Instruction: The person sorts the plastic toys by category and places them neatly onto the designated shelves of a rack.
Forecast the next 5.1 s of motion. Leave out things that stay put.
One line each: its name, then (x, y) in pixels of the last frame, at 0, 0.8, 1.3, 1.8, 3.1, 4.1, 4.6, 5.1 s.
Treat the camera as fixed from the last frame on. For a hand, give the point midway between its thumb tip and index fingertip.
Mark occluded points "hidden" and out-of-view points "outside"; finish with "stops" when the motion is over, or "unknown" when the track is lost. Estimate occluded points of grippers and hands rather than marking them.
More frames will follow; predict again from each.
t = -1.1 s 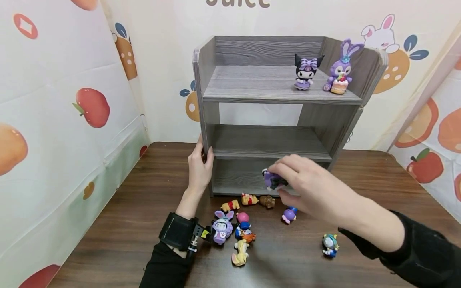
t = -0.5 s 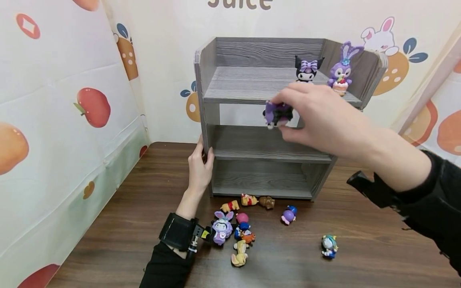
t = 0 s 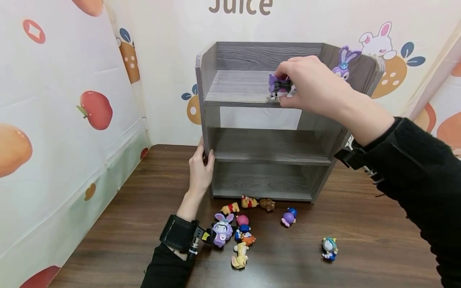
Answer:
small purple Kuromi figure with black bow: (279, 86) (271, 82) stops
left hand: (208, 142) (208, 142) (208, 142) (208, 142) (208, 141) (208, 142) (211, 151) (212, 194)
right hand: (282, 88) (270, 81) (269, 72) (291, 58) (349, 140) (336, 145) stops

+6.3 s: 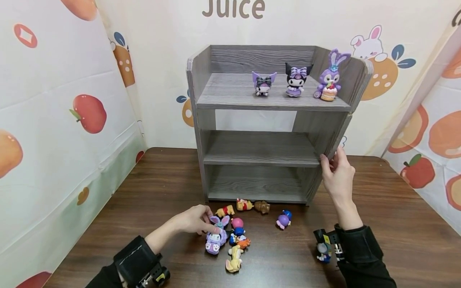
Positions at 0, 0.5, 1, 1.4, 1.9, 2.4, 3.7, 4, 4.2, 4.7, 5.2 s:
Kuromi figure in purple bunny costume: (215, 236) (215, 234) (218, 223) (214, 224) (214, 224) (216, 227) (227, 147) (228, 114) (226, 93) (226, 77) (228, 77)
left hand: (215, 229) (216, 226) (216, 221) (215, 225) (216, 224) (217, 229) (223, 153) (225, 118) (222, 96) (223, 77) (225, 76)

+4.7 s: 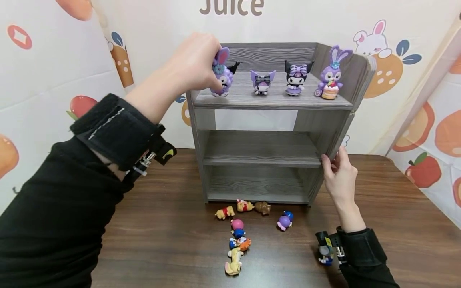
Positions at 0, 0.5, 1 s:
left hand: (219, 76) (222, 75) (226, 69)

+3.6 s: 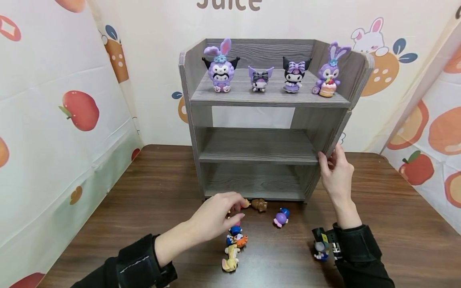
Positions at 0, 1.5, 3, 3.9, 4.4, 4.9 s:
Winnie the Pooh figure: hidden (215, 209) (216, 208) (218, 177) (219, 150) (219, 141)
left hand: (245, 213) (212, 213) (217, 210) (221, 177) (221, 148) (220, 137)

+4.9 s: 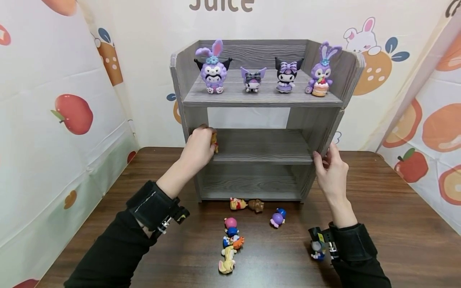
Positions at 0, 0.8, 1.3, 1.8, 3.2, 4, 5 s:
left hand: (215, 138) (213, 138) (229, 148) (247, 192) (240, 206) (241, 206) (233, 204)

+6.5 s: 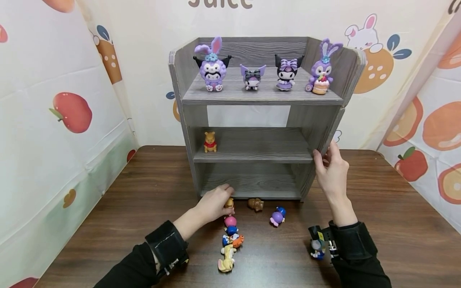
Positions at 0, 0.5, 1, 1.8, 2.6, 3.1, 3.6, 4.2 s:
Winnie the Pooh figure: (229, 206) (230, 205) (232, 201) (243, 168) (245, 142) stops
left hand: (234, 205) (233, 206) (237, 201) (250, 167) (250, 139) (250, 138) (250, 136) (239, 134)

